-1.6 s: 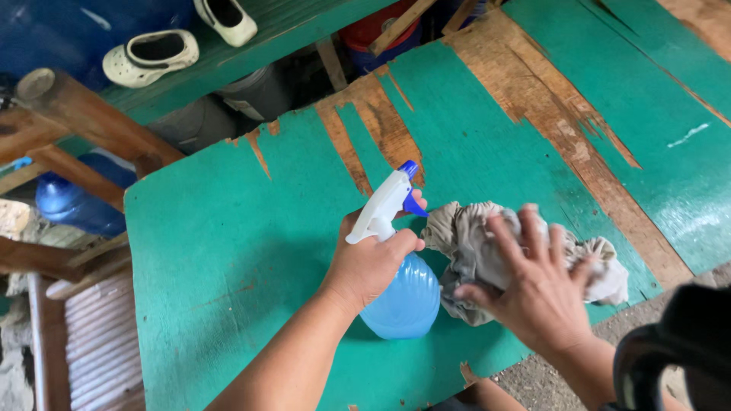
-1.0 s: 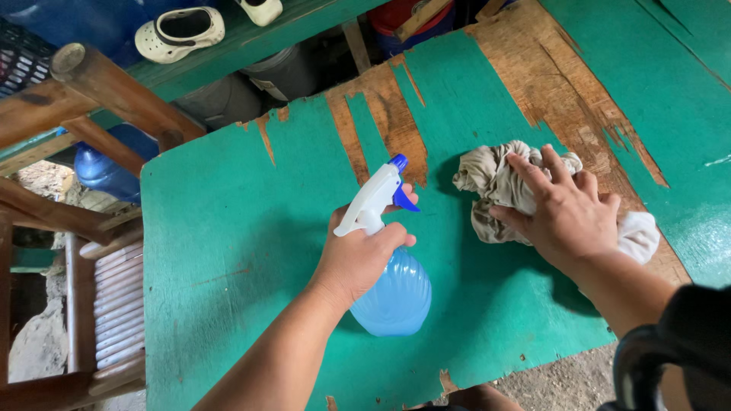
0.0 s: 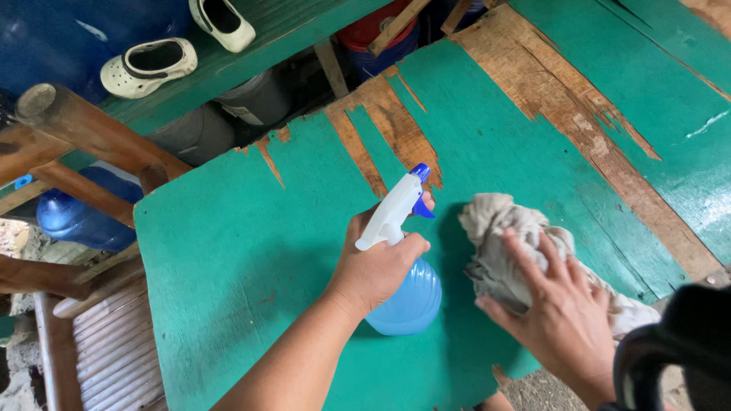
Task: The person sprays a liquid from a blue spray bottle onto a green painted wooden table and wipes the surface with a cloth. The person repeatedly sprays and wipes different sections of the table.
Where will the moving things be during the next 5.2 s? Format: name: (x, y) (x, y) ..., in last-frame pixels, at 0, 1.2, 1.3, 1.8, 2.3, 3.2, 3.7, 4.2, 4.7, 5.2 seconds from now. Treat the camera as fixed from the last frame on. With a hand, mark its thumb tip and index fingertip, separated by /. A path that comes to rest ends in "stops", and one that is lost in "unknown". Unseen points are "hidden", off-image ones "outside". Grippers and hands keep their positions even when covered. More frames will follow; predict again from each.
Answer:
blue spray bottle: (402, 275) (404, 260) (404, 261) (406, 272) (415, 268) (419, 271) (423, 276) (421, 284) (420, 295) (418, 301)
crumpled gray-white cloth: (535, 263) (547, 268) (541, 284) (542, 211) (560, 225) (604, 220) (533, 298) (582, 245) (566, 267) (524, 296)
left hand: (420, 242)/(428, 209) (412, 223)/(419, 191) (414, 224)/(421, 193) (425, 236)/(429, 202) (436, 234)/(437, 198) (433, 235)/(440, 199) (444, 244)/(451, 208) (444, 252)/(451, 216) (442, 261)/(450, 225) (442, 270)/(453, 231)
right hand: (486, 310)/(512, 236) (490, 313)/(491, 275) (482, 336)/(482, 288) (502, 237)/(502, 188) (514, 259)/(514, 216) (566, 244)/(578, 204) (480, 349)/(466, 295) (552, 270)/(573, 227) (534, 311)/(554, 265) (494, 332)/(489, 281)

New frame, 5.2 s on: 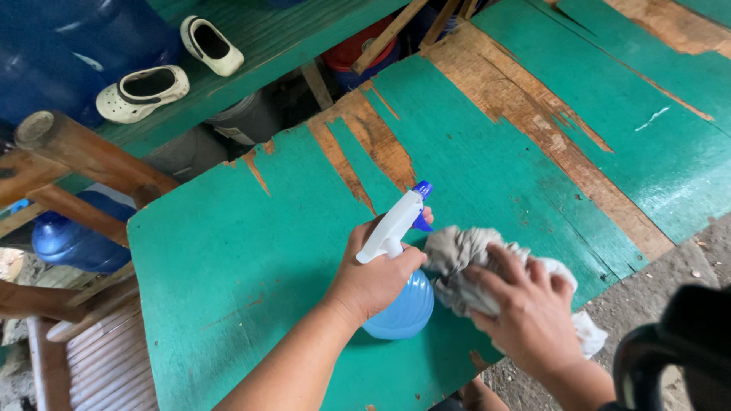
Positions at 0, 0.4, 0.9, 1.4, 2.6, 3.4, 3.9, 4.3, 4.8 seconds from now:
blue spray bottle: (397, 285) (405, 282) (417, 251) (384, 257) (345, 303) (273, 366) (269, 365) (278, 345) (284, 341)
crumpled gray-white cloth: (500, 280) (535, 224) (537, 227) (491, 196) (481, 197) (425, 316) (418, 286) (412, 229) (401, 181)
left hand: (419, 255)/(427, 219) (427, 248)/(436, 217) (427, 215)/(433, 182) (383, 225)/(384, 193) (352, 273)/(351, 242) (275, 331)/(285, 293) (271, 327)/(286, 294) (276, 313)/(286, 281) (283, 305)/(285, 274)
right hand: (475, 316)/(467, 268) (503, 244)/(507, 208) (495, 262)/(493, 224) (472, 228)/(457, 195) (457, 216)/(448, 185) (404, 354)/(385, 315) (397, 313)/(382, 277) (395, 252)/(381, 224) (385, 200)/(373, 178)

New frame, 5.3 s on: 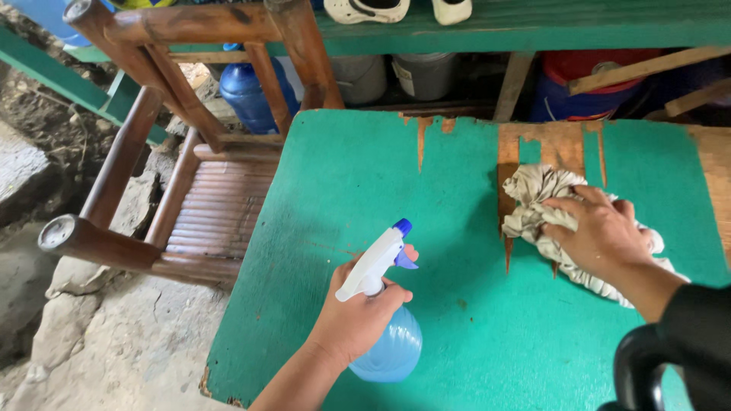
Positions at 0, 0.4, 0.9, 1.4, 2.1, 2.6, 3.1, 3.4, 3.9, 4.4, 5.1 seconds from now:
blue spray bottle: (385, 321) (378, 321) (375, 325) (386, 312) (386, 313) (383, 316) (368, 316) (371, 317) (370, 320) (359, 322) (359, 322)
crumpled gray-white cloth: (573, 228) (553, 295) (529, 336) (566, 256) (555, 263) (514, 311) (546, 225) (545, 242) (484, 331) (494, 263) (513, 276)
left hand: (398, 288)/(411, 259) (400, 295)/(411, 262) (400, 302)/(416, 272) (400, 280)/(421, 254) (400, 279)/(418, 253) (401, 287)/(419, 259) (389, 288)/(404, 260) (389, 287)/(406, 260) (391, 291)/(406, 262) (378, 296)/(394, 263) (378, 297)/(395, 270)
right hand: (544, 230)/(547, 201) (527, 315)/(522, 277) (498, 351)/(496, 309) (532, 258)/(533, 227) (526, 282)/(523, 248) (486, 331)/(476, 291) (521, 221)/(526, 196) (516, 246)/(520, 217) (456, 360)/(441, 317) (466, 267)/(467, 240) (488, 288)/(488, 257)

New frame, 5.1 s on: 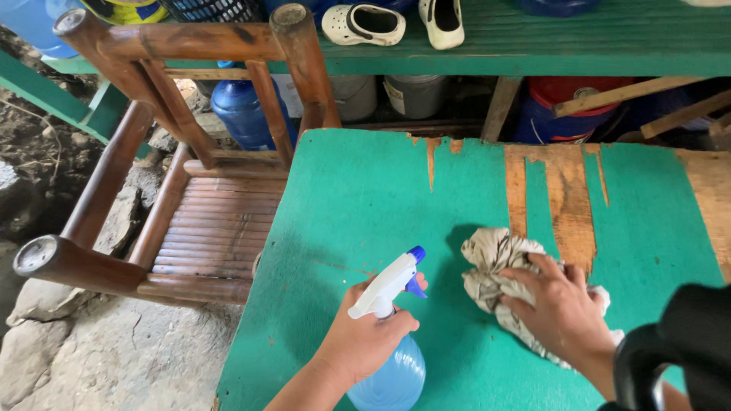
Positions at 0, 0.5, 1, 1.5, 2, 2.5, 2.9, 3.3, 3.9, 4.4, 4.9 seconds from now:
blue spray bottle: (389, 347) (394, 349) (390, 344) (392, 347) (390, 350) (385, 351) (363, 341) (330, 307) (332, 300) (348, 288) (354, 273)
crumpled gray-white cloth: (529, 291) (492, 337) (501, 296) (548, 294) (502, 339) (507, 263) (517, 242) (490, 308) (448, 338) (471, 248) (481, 171)
left hand: (408, 319)/(422, 290) (416, 319)/(418, 293) (408, 317)/(420, 286) (410, 318)/(425, 287) (412, 322)/(423, 288) (398, 317)/(414, 283) (374, 307)/(385, 274) (338, 275)/(345, 245) (346, 274)/(359, 242) (357, 260)/(371, 229) (359, 246)/(372, 216)
right hand: (505, 305)/(502, 273) (461, 367)/(446, 324) (475, 307)/(471, 276) (521, 297)/(526, 269) (473, 366)/(459, 324) (476, 268)/(476, 243) (486, 240)/(488, 215) (464, 333)/(455, 300) (418, 358)/(411, 325) (443, 251)/(440, 230) (456, 169)/(459, 153)

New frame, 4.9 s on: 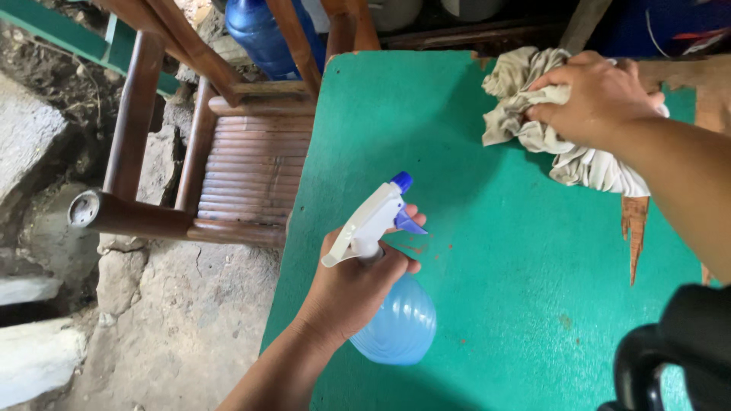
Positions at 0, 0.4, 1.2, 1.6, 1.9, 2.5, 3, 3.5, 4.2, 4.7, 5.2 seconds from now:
blue spray bottle: (391, 289) (389, 308) (305, 388) (312, 384) (318, 379) (331, 375) outside outside (270, 319) (274, 297) (274, 283)
crumpled gray-white cloth: (565, 120) (560, 139) (462, 360) (470, 321) (481, 267) (498, 225) (459, 326) (394, 396) (421, 288) (454, 193) (456, 168)
left hand: (397, 254)/(413, 208) (400, 273)/(418, 230) (325, 367)/(340, 322) (333, 364)/(343, 320) (340, 354)/(357, 312) (351, 348)/(368, 306) (296, 395)/(322, 359) (235, 400)/(266, 364) (284, 297)/(305, 262) (291, 270)/(309, 235) (289, 259)/(311, 223)
right hand: (528, 118)/(534, 93) (517, 148)/(518, 120) (432, 387)/(425, 339) (437, 328)/(437, 292) (447, 267)/(447, 238) (460, 228)/(461, 197) (427, 334)/(433, 298) (359, 399)/(370, 361) (389, 285)/(395, 258) (424, 187)/(432, 164) (426, 165)/(437, 141)

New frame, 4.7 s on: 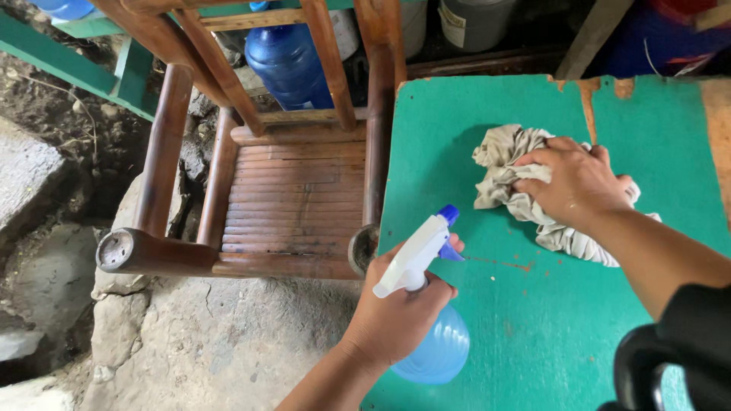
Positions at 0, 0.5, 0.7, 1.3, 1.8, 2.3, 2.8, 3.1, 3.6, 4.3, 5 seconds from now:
blue spray bottle: (428, 315) (412, 301) (400, 289) (392, 288) (388, 304) (369, 320) (364, 324) (377, 341) (391, 382) (372, 296) (402, 286)
crumpled gray-white cloth: (552, 194) (548, 170) (546, 201) (510, 258) (517, 231) (506, 318) (487, 345) (491, 345) (556, 403) (442, 369) (528, 370)
left hand: (445, 282)/(458, 242) (428, 272)/(442, 232) (410, 261)/(431, 224) (408, 259)/(427, 232) (406, 281)/(425, 251) (389, 301)/(418, 275) (387, 303)/(414, 280) (398, 318)/(422, 284) (417, 360)/(450, 326) (403, 287)/(439, 268) (428, 276)/(461, 254)
right hand: (518, 191)/(520, 168) (514, 169)/(519, 145) (508, 207)/(513, 178) (474, 266)/(471, 232) (479, 241)/(481, 213) (468, 324)/(475, 286) (450, 352)/(454, 312) (461, 357)/(458, 314) (516, 393)/(532, 354) (406, 368)/(417, 326) (499, 348)/(517, 325)

